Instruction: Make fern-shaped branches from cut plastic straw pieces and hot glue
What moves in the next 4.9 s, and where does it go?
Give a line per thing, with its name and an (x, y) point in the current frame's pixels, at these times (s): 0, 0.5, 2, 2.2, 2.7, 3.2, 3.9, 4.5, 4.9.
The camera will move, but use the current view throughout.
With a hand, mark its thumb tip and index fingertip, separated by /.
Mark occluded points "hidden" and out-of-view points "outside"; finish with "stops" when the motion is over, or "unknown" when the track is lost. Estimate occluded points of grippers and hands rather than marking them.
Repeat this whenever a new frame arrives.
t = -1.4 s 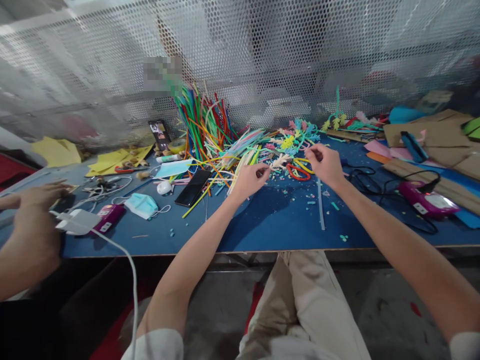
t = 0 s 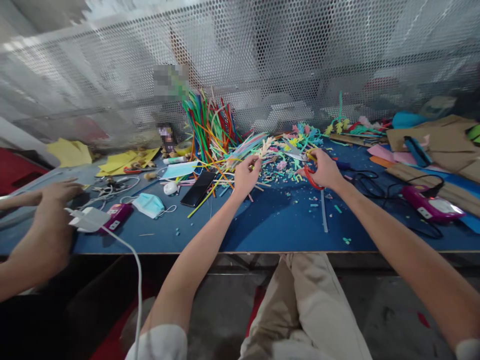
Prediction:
pale pink straw fern branch: (265, 149) (273, 151) (278, 156) (278, 156) (275, 153) (281, 164) (275, 158) (279, 162) (283, 167)
red and yellow scissors: (307, 166) (305, 167) (305, 166) (305, 166) (316, 150) (295, 176) (302, 164) (303, 154) (303, 154)
left hand: (260, 160)/(261, 162) (263, 163)/(265, 165) (269, 166)/(272, 171) (268, 166)/(271, 170) (265, 164)/(267, 165) (270, 166)/(272, 167) (262, 163)/(265, 165) (264, 167)/(267, 170) (270, 171)/(272, 174)
right hand: (296, 172)/(308, 158) (295, 174)/(306, 161) (301, 169)/(310, 163) (306, 169)/(309, 162) (308, 155)/(319, 159) (293, 180)/(296, 173) (301, 167)/(303, 162) (297, 149)/(305, 152) (295, 163)/(294, 167)

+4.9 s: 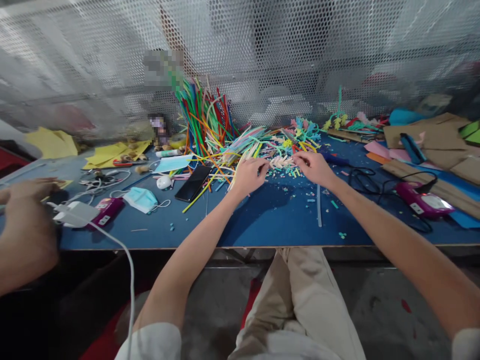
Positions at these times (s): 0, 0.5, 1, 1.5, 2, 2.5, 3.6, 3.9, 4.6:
pale pink straw fern branch: (281, 162) (285, 167) (284, 175) (282, 176) (282, 176) (284, 188) stops
left hand: (267, 166)/(270, 170) (269, 170)/(272, 171) (269, 178)/(271, 179) (271, 178)/(272, 178) (272, 178)/(272, 179) (259, 167)/(260, 167) (224, 134)/(228, 136) (211, 137)/(212, 139) unknown
right hand: (293, 158)/(292, 162) (294, 166)/(295, 170) (288, 176)/(288, 170) (285, 176)/(285, 174) (286, 172)/(288, 174) (311, 149)/(310, 146) (313, 151)/(304, 157) (304, 154)/(302, 159) (301, 159)/(299, 161)

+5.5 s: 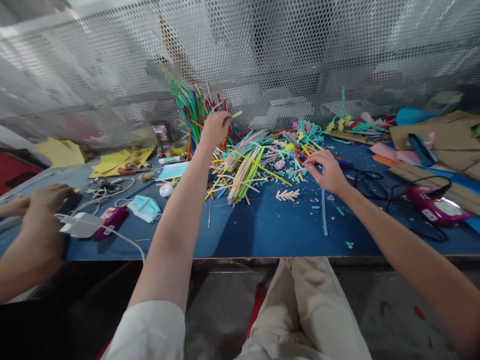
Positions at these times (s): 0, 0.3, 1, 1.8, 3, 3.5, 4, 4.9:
red and yellow scissors: (303, 154) (303, 154) (303, 154) (303, 154) (303, 154) (304, 145) (305, 139) (299, 173)
long yellow-green straw: (231, 117) (273, 99) (295, 161) (319, 115) (287, 157) (261, 158) (260, 156) hidden
left hand: (231, 119)/(234, 120) (261, 106)/(267, 105) (292, 161)/(291, 162) (260, 171)/(259, 169) (280, 171)/(284, 171) (265, 164)/(265, 164) (269, 164)/(265, 166) (262, 164)/(267, 160)
right hand: (306, 165)/(304, 168) (307, 164)/(305, 155) (298, 170)/(298, 176) (326, 144)/(328, 158) (294, 161)/(295, 170) unknown

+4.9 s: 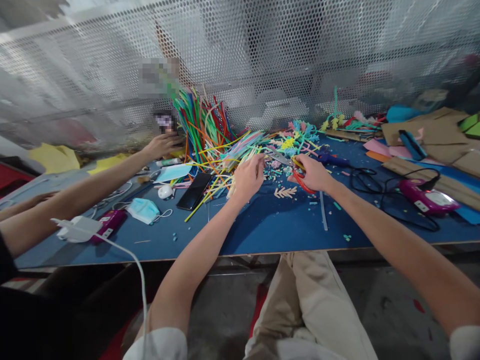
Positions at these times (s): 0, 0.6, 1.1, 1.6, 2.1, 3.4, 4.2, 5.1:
red and yellow scissors: (296, 170) (295, 171) (295, 173) (294, 175) (294, 175) (308, 163) (300, 168) (305, 160)
left hand: (260, 163)/(265, 159) (263, 162)/(266, 158) (265, 162)/(267, 161) (268, 162)/(271, 167) (269, 163)/(272, 169) (273, 169)/(274, 170) (249, 157)/(249, 154) (263, 176)/(262, 178)
right hand: (284, 178)/(295, 168) (283, 178)/(296, 170) (282, 181)/(295, 172) (281, 183)/(299, 175) (282, 178)/(299, 175) (300, 161)/(311, 166) (293, 170)/(302, 172) (294, 164)/(306, 164)

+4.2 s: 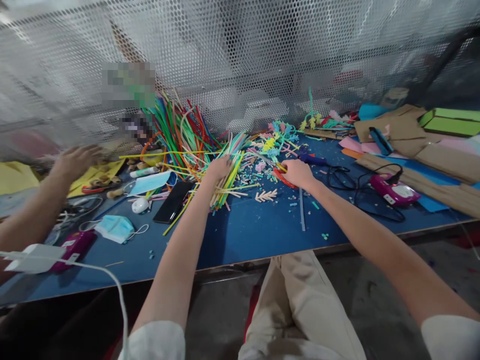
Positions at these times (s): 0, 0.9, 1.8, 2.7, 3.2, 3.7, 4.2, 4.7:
red and yellow scissors: (280, 171) (283, 165) (287, 160) (282, 166) (278, 175) stops
short pale straw piece: hidden (240, 191) hidden (244, 142) (247, 154) (249, 160) stops
left hand: (231, 162)/(231, 159) (244, 182)/(244, 183) unknown
right hand: (273, 174)/(283, 175) (273, 167)/(286, 166) (277, 160)/(290, 164) (270, 168)/(284, 163) (266, 178)/(281, 172) (264, 182)/(283, 174) (268, 179)/(284, 174) (274, 177)/(284, 175)

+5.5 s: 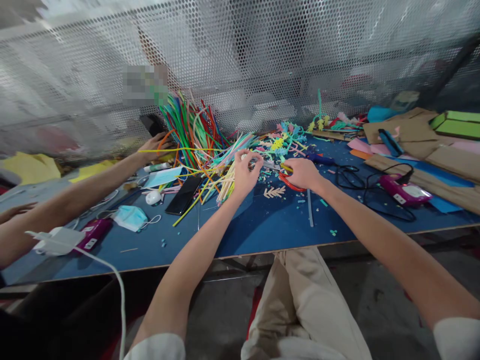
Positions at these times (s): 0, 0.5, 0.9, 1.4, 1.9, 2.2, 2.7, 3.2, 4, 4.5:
dark blue hot glue gun: (320, 159) (320, 159) (320, 159) (316, 156) (319, 144) (322, 140) (294, 159) (294, 158) (295, 158) (313, 150)
short pale straw piece: (259, 161) (252, 157) (257, 158) (261, 159) (261, 160) (262, 162) (270, 164) stops
left hand: (262, 159)/(261, 162) (254, 154)/(253, 157) (257, 157)/(256, 158) (260, 159)/(259, 161) (260, 158)/(259, 162) (263, 161)/(262, 166) (269, 167)/(267, 168) stops
right hand: (280, 175)/(288, 175) (284, 170)/(292, 173) (285, 167)/(289, 163) (314, 162)/(319, 151) (318, 153)/(323, 146) (311, 138)/(308, 148) (295, 158)/(296, 174) (294, 158)/(299, 175) (294, 159)/(302, 175) (310, 156)/(311, 148)

